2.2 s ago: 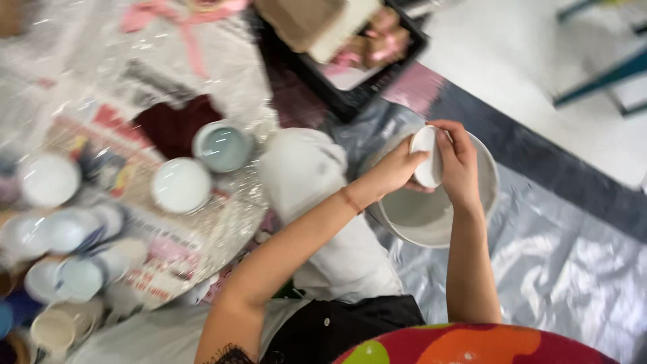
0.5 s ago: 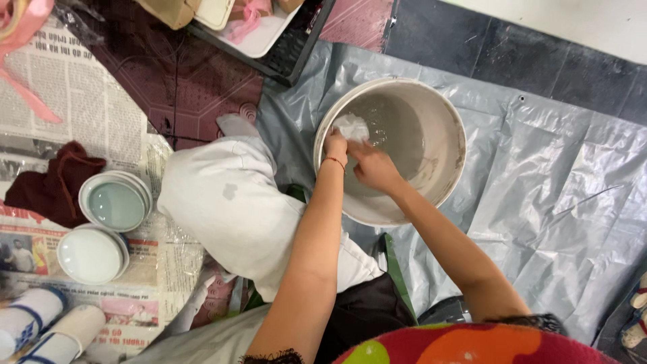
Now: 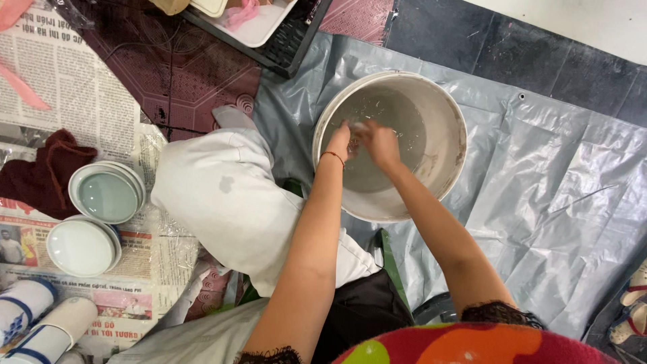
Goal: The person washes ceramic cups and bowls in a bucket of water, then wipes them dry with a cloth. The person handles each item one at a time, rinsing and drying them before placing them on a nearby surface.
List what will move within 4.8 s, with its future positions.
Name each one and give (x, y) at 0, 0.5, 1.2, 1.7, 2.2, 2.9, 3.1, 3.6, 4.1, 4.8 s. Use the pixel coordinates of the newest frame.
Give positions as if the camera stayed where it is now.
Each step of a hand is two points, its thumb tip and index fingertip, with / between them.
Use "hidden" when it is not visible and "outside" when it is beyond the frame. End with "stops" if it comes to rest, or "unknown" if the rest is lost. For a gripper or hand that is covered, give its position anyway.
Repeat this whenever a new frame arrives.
small white footed ceramic bowl: (357, 131) (357, 134) (352, 130) (354, 122) (360, 135) (362, 122) (358, 122) (366, 112) (379, 118) (397, 133)
left hand: (347, 116)/(353, 127) (341, 120)/(333, 127) (344, 129)/(338, 122) (342, 125)/(340, 121) (351, 130)/(353, 125) (354, 114)/(353, 121) (347, 110)/(348, 114) (348, 113)/(351, 110) (374, 104)/(362, 115) (344, 151)/(341, 135)
right hand: (363, 135)/(364, 125) (357, 124)/(357, 123) (360, 128)/(359, 133) (357, 127)/(354, 115) (367, 117)/(361, 120) (365, 122)/(363, 115) (354, 148)/(353, 142) (370, 142)/(361, 126) (381, 128)/(377, 126) (401, 163)/(394, 157)

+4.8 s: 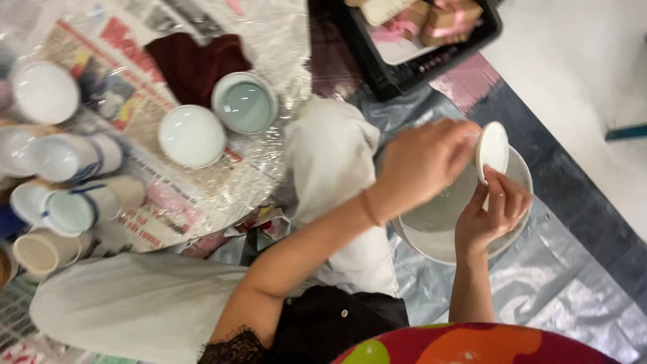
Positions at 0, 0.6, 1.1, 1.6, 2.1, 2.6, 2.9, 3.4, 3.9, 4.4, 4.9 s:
small white footed ceramic bowl: (492, 153) (188, 70) (170, 72) (176, 78) (145, 153) (208, 194) (181, 212) (168, 207) (167, 212) (178, 205) (139, 219)
dark maroon cloth: (195, 67) (195, 67) (140, 23) (183, 109) (177, 134) (146, 289) (142, 248) (153, 236) (149, 249) (163, 236) (201, 176)
left hand: (469, 145)/(473, 133) (181, 68)/(178, 60) (109, 5)/outside (118, 86)/(146, 54) (76, 179)/(124, 88) (161, 185)/(211, 155) (146, 202)/(185, 173) (137, 220)/(167, 181) (136, 232)/(160, 181) (153, 222)/(174, 172) (91, 235)/(113, 176)
right hand: (483, 178)/(484, 170) (194, 89)/(189, 66) (200, 66)/(192, 56) (209, 84)/(213, 69) (194, 202)/(157, 204) (164, 271)/(151, 260) (185, 267)/(126, 243) (182, 236)/(146, 225) (165, 235)/(133, 224) (179, 222)/(144, 209) (212, 144)/(186, 144)

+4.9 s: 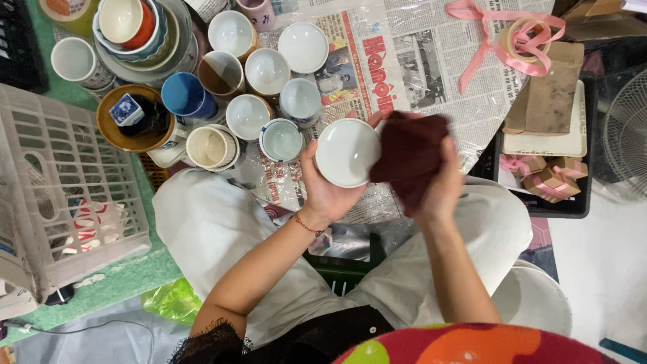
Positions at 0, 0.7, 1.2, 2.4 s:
small white footed ceramic bowl: (348, 153) (362, 171) (385, 158) (376, 178)
dark maroon cloth: (409, 158) (399, 151) (410, 179) (408, 148)
left hand: (310, 138)/(354, 111) (327, 169)/(377, 135) (338, 168)/(379, 131) (359, 188)/(384, 150)
right hand: (445, 146)/(420, 131) (373, 165)/(398, 130) (384, 191)/(401, 201) (392, 150)/(406, 143)

